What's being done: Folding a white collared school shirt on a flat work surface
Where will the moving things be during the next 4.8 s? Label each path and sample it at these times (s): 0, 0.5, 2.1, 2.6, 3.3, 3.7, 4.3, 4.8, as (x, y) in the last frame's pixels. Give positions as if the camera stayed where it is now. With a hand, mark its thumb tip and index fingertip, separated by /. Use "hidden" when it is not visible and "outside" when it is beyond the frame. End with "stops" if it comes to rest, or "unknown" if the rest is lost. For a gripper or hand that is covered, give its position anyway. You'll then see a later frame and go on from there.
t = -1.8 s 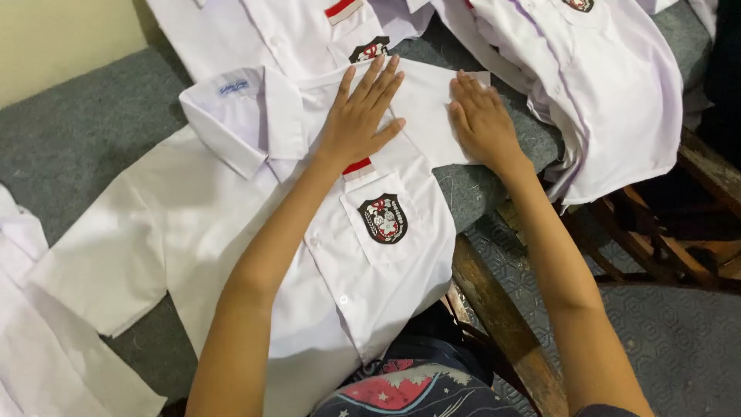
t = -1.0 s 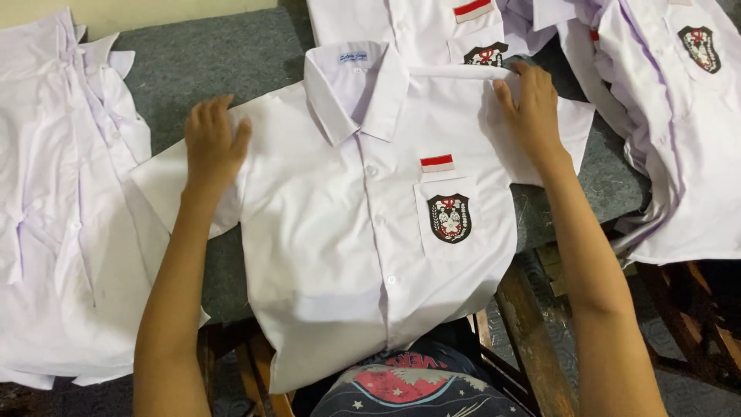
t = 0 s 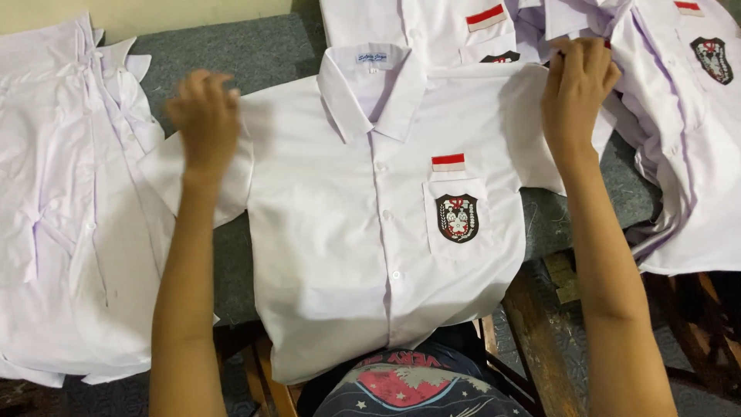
white collared school shirt: (384, 211) (380, 221) hidden (361, 63) (381, 162) (381, 172) stops
left hand: (233, 94)/(228, 80) (487, 103)/(493, 61) unknown
right hand: (562, 56)/(552, 48) (508, 233)/(525, 234) unknown

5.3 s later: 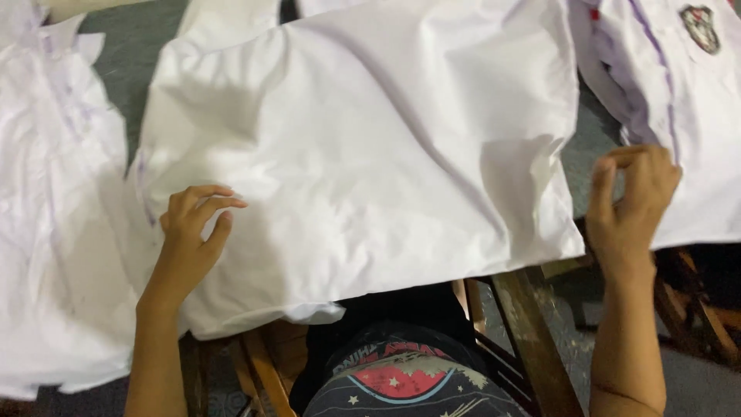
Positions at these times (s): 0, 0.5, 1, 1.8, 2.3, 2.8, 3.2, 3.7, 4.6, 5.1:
white collared school shirt: (365, 156) (365, 156) (359, 149) (359, 157) (352, 155) (355, 146) (352, 146) (351, 143) (349, 152) (357, 145)
left hand: (227, 216)/(245, 213) (384, 210)/(401, 195) (446, 212)/(471, 197) (413, 36)/(421, 7) outside/(345, 29) outside/(338, 19) outside/(340, 20) outside/(340, 20) (351, 0)/(343, 13) outside/(340, 14)
right hand: (595, 158)/(594, 168) (596, 178)/(625, 167) (572, 217)/(576, 221) (573, 58)/(571, 62) outside/(530, 12) outside outside outside outside outside

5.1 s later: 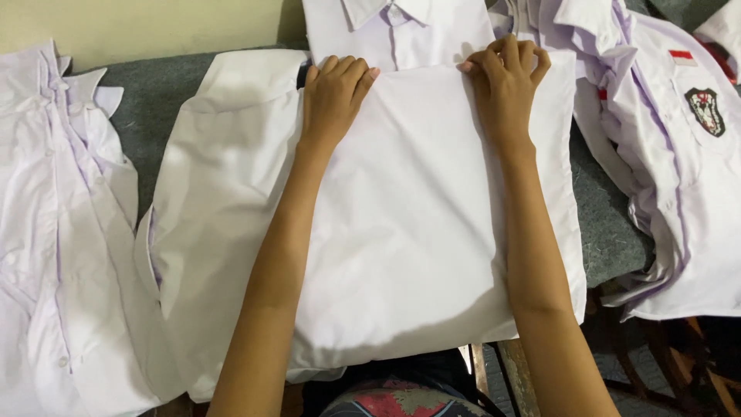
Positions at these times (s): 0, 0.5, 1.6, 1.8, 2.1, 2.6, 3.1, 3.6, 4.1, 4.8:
white collared school shirt: (370, 211) (366, 219) (378, 216) (377, 216) (378, 217) (380, 213) (386, 219) (376, 218) stops
left hand: (373, 70)/(361, 87) (294, 80)/(307, 65) (231, 177)/(220, 145) (225, 171)/(212, 139) (209, 158)/(190, 130) (200, 92)/(197, 99) (203, 64)/(200, 80) (302, 223)/(290, 189) (272, 292)/(278, 259) (196, 397)/(209, 364)
right hand: (466, 59)/(471, 65) (531, 43)/(528, 30) (403, 192)/(398, 183) (391, 183)/(400, 180) (431, 170)/(430, 168) (561, 160)/(573, 163) (498, 183)/(504, 165) (418, 255)/(406, 230) (410, 287)/(395, 255) (471, 366)/(463, 301)

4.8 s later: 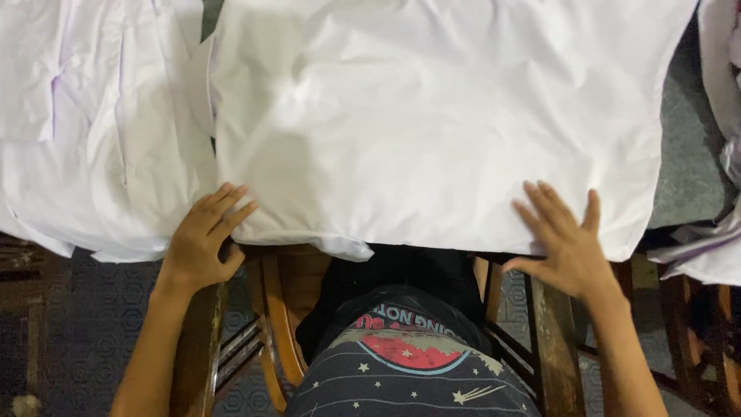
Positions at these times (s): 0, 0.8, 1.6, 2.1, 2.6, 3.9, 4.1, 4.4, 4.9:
white collared school shirt: (440, 116) (431, 106) (431, 90) (432, 92) (441, 83) (436, 66) (437, 68) (423, 73) (431, 77)
left hand: (235, 237)/(254, 205) (206, 219)/(232, 199) (225, 135)/(224, 158) (231, 133)/(215, 148) (233, 131)/(215, 136) (235, 130)/(214, 139) (239, 133)/(212, 142) (189, 127)/(201, 138) (226, 139)/(222, 161)
right hand: (508, 265)/(519, 198) (651, 238)/(640, 227) (649, 166)/(652, 170) (641, 169)/(653, 171) (378, 205)/(359, 196) (278, 111)/(256, 77) (296, 81)/(281, 47) (315, 58)/(296, 26) (363, 196)/(342, 160)

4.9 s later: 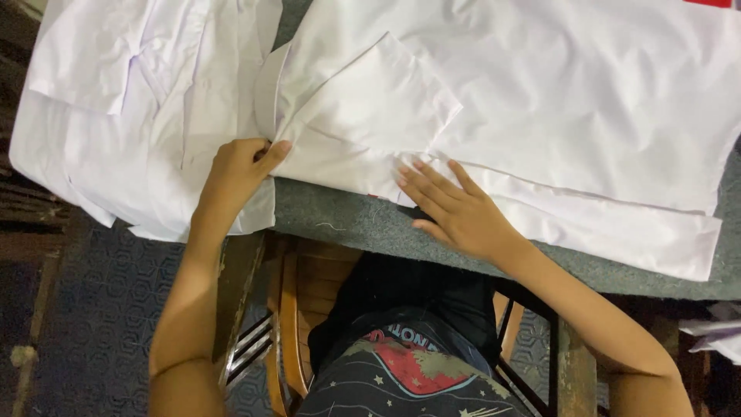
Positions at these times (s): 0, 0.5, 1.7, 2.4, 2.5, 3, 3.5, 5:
white collared school shirt: (498, 116) (506, 109) (504, 109) (498, 110) (493, 108) (502, 111) (514, 112) (514, 112)
left hand: (287, 143)/(276, 162) (288, 143)/(271, 173) (388, 214)/(403, 175) (470, 174)/(474, 158) (471, 169)/(458, 159) (472, 164)/(456, 161) (530, 235)/(556, 202) (531, 232)/(561, 199)
right hand: (412, 222)/(398, 184) (481, 222)/(471, 181) (549, 239)/(549, 199) (697, 233)/(722, 226) (709, 230)/(731, 232) (703, 221)/(732, 223) (590, 234)/(590, 199) outside

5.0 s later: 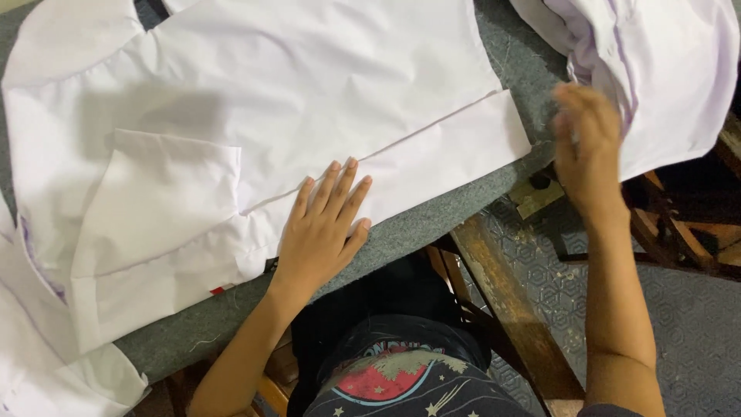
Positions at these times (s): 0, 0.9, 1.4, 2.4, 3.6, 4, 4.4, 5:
white collared school shirt: (261, 145) (261, 145) (261, 145) (263, 140) (239, 146) (245, 142) (249, 138) (253, 133)
left hand: (368, 219)/(369, 175) (366, 224)/(364, 179) (276, 242)/(256, 201) (107, 229)/(86, 197) (94, 262)/(65, 232) (105, 260)/(75, 224) (114, 265)/(83, 230) (193, 236)/(160, 202)
right hand: (555, 119)/(554, 91) (538, 153)/(536, 131) (340, 226)/(313, 190) (218, 186)/(225, 146) (226, 259)/(198, 257) (228, 250)/(203, 258) (246, 235)/(209, 253) (200, 260)/(164, 222)

